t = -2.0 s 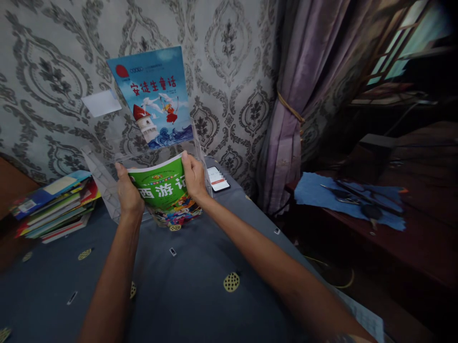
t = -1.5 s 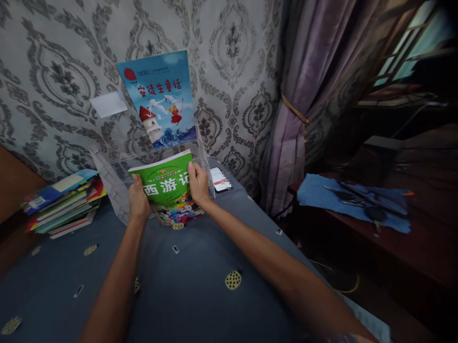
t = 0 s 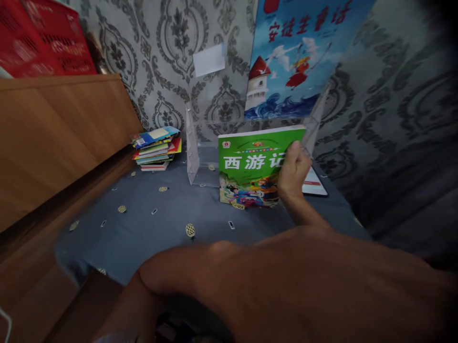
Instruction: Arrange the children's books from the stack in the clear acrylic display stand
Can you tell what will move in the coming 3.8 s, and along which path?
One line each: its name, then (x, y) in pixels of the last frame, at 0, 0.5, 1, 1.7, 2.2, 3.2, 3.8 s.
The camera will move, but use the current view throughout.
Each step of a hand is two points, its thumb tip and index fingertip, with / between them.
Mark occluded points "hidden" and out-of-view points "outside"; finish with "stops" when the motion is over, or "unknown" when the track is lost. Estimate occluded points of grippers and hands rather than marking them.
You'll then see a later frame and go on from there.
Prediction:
green Journey to the West book: (255, 170) (252, 169) (251, 170) (278, 116) (298, 96) (290, 86) (280, 99)
right hand: (299, 142)/(285, 161) (295, 140)/(278, 159) (274, 164)/(271, 157) (340, 116)/(333, 95) (370, 88)/(369, 53) (338, 74)/(351, 41) (332, 79)/(331, 71)

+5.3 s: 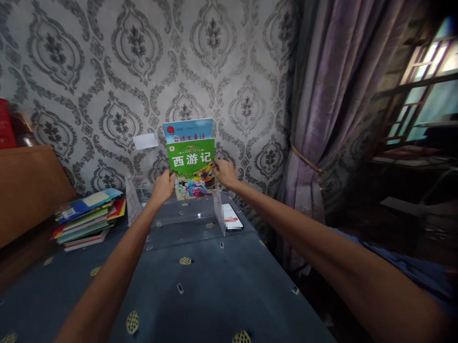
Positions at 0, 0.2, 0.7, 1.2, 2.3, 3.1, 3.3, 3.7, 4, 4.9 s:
blue book with cream text panel: (89, 203) (89, 203) (89, 203) (89, 203) (89, 203) (89, 201) (81, 210) (83, 216) (83, 222) (85, 307)
left hand: (173, 174)/(174, 178) (173, 175)/(173, 179) (172, 177)/(172, 178) (172, 181)/(173, 179) (107, 222)/(107, 211) (74, 219)/(78, 212) (83, 226)/(83, 224) (102, 230)/(98, 211) (98, 240)/(97, 219) (102, 308)/(94, 305)
right hand: (213, 168)/(211, 165) (214, 168)/(211, 165) (214, 171)/(211, 169) (216, 180)/(213, 174) (204, 263)/(196, 259) stops

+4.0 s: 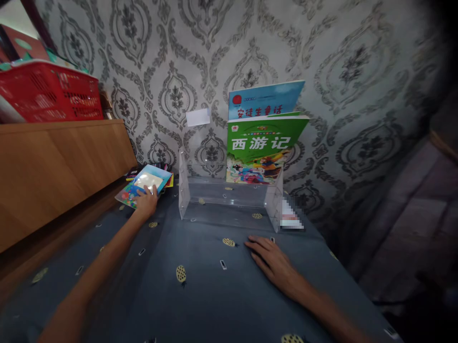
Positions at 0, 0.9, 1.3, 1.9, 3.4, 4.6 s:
blue book with cream text panel: (145, 186) (148, 250) (146, 251) (198, 259) (238, 289) (245, 280)
left hand: (154, 202)/(154, 186) (159, 255)/(152, 250) (156, 225)/(156, 215) (172, 244)/(164, 247) (211, 271)/(212, 261) (255, 242)/(257, 236)
right hand: (251, 254)/(243, 245) (250, 253)/(242, 246) (250, 253)/(242, 246) (252, 253)/(242, 245) (260, 252)/(248, 240) (262, 240)/(255, 230)

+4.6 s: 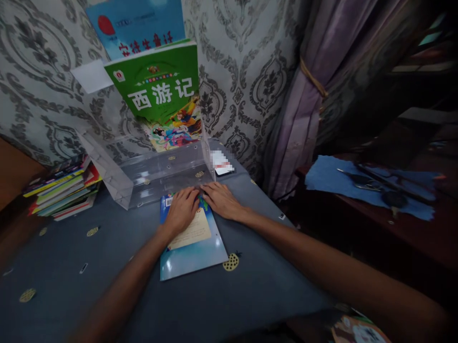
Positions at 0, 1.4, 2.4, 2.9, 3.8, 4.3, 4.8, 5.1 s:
blue book with cream text panel: (192, 235) (168, 269) stops
left hand: (198, 199)/(200, 192) (202, 231)/(198, 230) (200, 231)/(199, 228) stops
right hand: (203, 194)/(198, 188) (200, 197)/(198, 208) (207, 215)/(207, 218) (205, 214)/(206, 217) (207, 214)/(204, 216) (208, 217)/(204, 217) (218, 221)/(205, 221) (218, 222)/(206, 225)

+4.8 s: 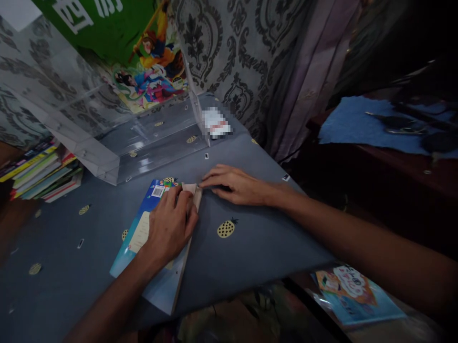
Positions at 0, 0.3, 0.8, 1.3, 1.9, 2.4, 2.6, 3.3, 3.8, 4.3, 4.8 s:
left hand: (192, 204)/(192, 199) (191, 203)/(193, 199) (190, 205)/(197, 194) (194, 205)/(192, 200) (192, 204)/(192, 200) (193, 203)/(193, 200) (192, 203)/(192, 201) (192, 204)/(193, 200) (192, 204)/(193, 200) (194, 204)/(195, 201) (196, 203)/(196, 186)

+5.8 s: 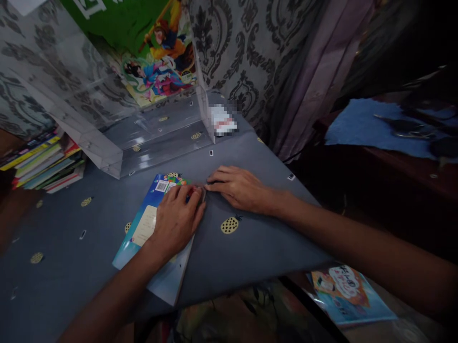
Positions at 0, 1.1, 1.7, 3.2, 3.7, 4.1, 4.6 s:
blue book with cream text panel: (159, 236) (166, 237) (174, 226) (183, 196) (184, 200) (187, 202) (188, 202)
left hand: (203, 202)/(202, 190) (154, 300)/(153, 243) (174, 271)/(170, 235) (205, 230)/(216, 211) (212, 233)/(224, 219) (171, 176)/(174, 168) (166, 174)/(171, 166)
right hand: (217, 190)/(205, 190) (209, 197)/(203, 188) (201, 175)/(197, 165) (192, 160)/(187, 157) (193, 161)/(187, 156) (192, 162)/(186, 156) (194, 158)/(186, 158)

